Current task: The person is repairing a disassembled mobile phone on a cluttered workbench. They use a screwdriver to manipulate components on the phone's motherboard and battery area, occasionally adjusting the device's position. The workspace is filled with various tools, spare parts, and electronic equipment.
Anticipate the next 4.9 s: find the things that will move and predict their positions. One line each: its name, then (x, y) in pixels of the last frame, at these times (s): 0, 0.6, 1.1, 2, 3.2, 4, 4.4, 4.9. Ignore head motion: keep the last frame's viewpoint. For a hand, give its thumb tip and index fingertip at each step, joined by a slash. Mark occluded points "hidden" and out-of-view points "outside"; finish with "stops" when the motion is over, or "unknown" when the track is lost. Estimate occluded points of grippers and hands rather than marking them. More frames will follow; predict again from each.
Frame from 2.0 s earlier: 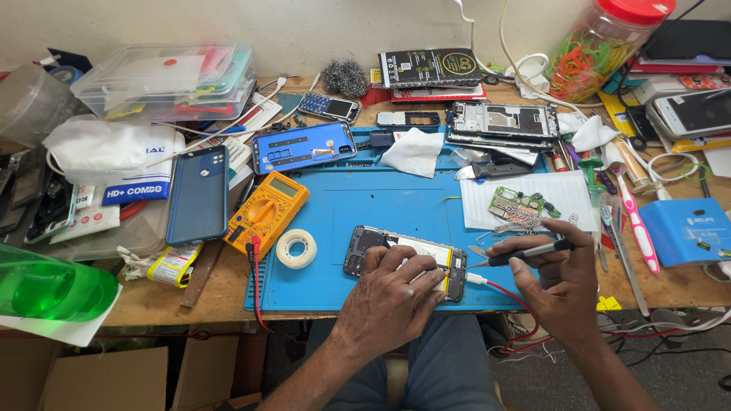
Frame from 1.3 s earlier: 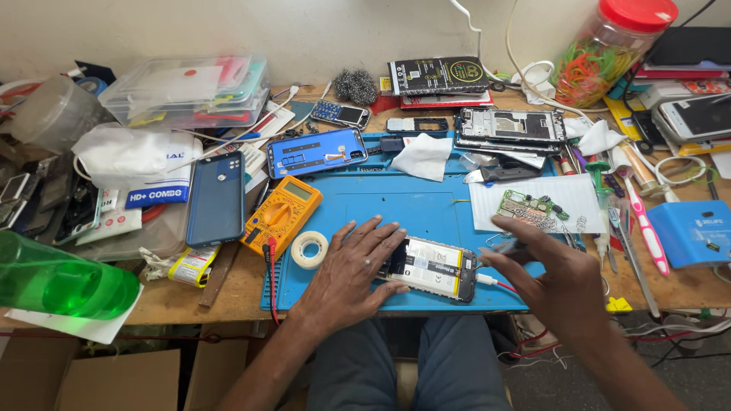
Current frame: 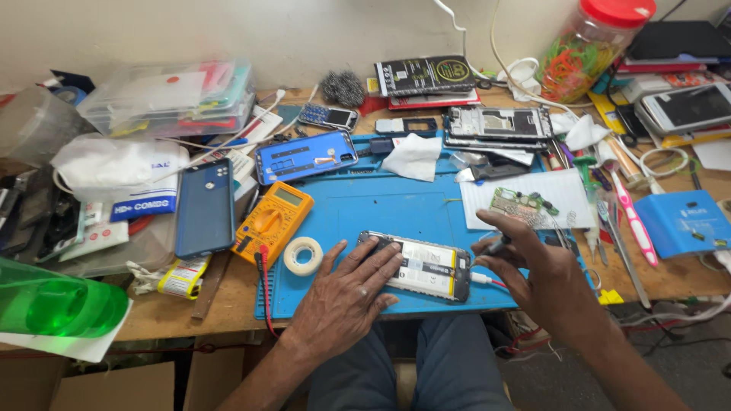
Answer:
precision screwdriver: (495, 247) (463, 200) (502, 213) (517, 260) (518, 266) (496, 283) (495, 280) (485, 279)
left hand: (394, 300)/(396, 258) (401, 304)/(401, 261) (396, 292)/(403, 253) (431, 317)/(453, 294) (443, 330)/(451, 295) (442, 327)/(452, 293) (442, 326)/(452, 293) (444, 332)/(458, 299)
right hand: (483, 268)/(489, 216) (455, 208)/(472, 164) (496, 219)/(522, 172) (513, 267)/(529, 220) (516, 273)/(535, 226) (468, 287)/(487, 249) (474, 290)/(490, 249) (476, 300)/(485, 256)

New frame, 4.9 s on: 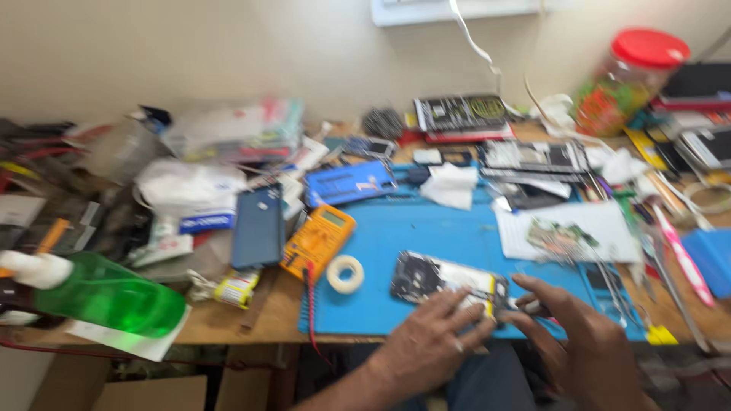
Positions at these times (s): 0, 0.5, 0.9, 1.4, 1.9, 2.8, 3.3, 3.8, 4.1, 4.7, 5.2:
precision screwdriver: (524, 301) (520, 307) (542, 241) (440, 206) (469, 210) (509, 226) (572, 331) (568, 328) (567, 328) (545, 326) (519, 299)
left hand: (481, 353)/(496, 320) (472, 345)/(486, 314) (482, 358)/(490, 319) (484, 367)/(485, 326) (484, 367)/(483, 324) (463, 334)/(470, 312) (464, 333)/(475, 311) stops
right hand: (514, 322)/(525, 278) (517, 329)/(520, 279) (530, 246)/(566, 200) (436, 207)/(449, 170) (462, 213)/(484, 172) (504, 226)/(541, 185) (569, 328)/(620, 315) (564, 326)/(611, 310) (563, 326)/(609, 309) (535, 336)/(562, 305) (507, 316)/(515, 275)

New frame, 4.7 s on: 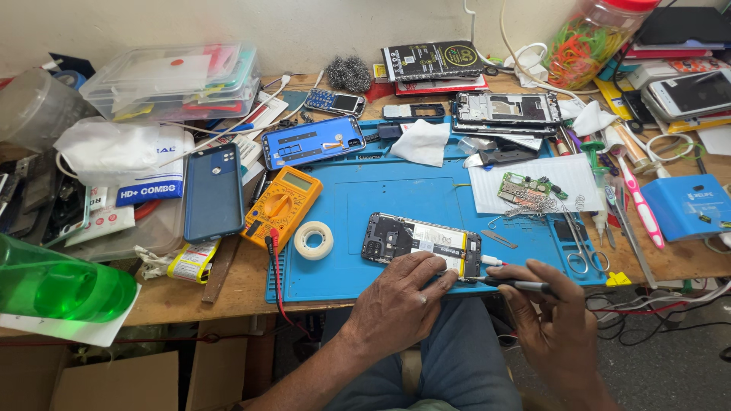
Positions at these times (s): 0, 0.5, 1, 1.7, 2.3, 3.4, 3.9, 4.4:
precision screwdriver: (516, 284) (492, 260) (482, 261) (479, 262) (516, 231) (481, 177) (525, 215) (525, 213)
right hand: (507, 295)/(533, 262) (479, 278)/(488, 236) (474, 279)/(474, 234) (476, 284)/(469, 237) (503, 243)/(537, 200) (478, 181)/(507, 144) (527, 219)/(544, 185) (521, 220)/(538, 187)

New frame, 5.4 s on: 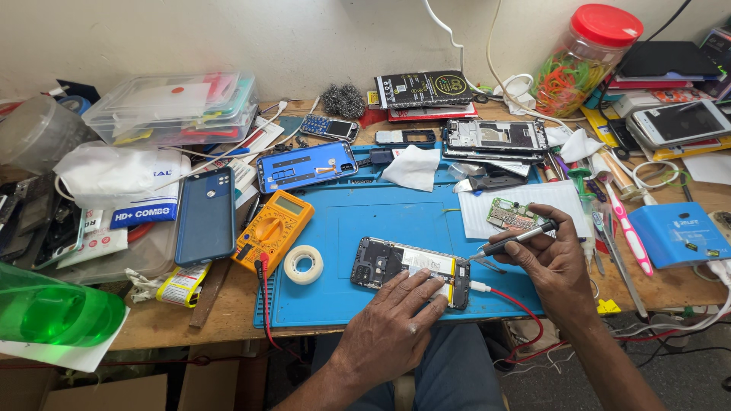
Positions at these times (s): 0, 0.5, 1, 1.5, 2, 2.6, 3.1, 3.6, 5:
precision screwdriver: (514, 240) (486, 247) (489, 243) (485, 238) (480, 243) (477, 235) (503, 234) (571, 241) (447, 187)
left hand: (426, 325)/(441, 299) (429, 325)/(442, 298) (426, 326)/(440, 298) (426, 327)/(440, 297) (426, 326)/(439, 298) (424, 322)/(439, 293) (423, 326)/(440, 296) (451, 322)/(453, 279) (358, 299)/(350, 271)
right hand: (512, 247)/(528, 212) (476, 264)/(485, 218) (476, 250)/(489, 208) (464, 253)/(477, 207) (468, 258)/(475, 209) (462, 250)/(473, 207) (492, 239)/(522, 193) (562, 239)/(616, 217) (449, 186)/(462, 158)

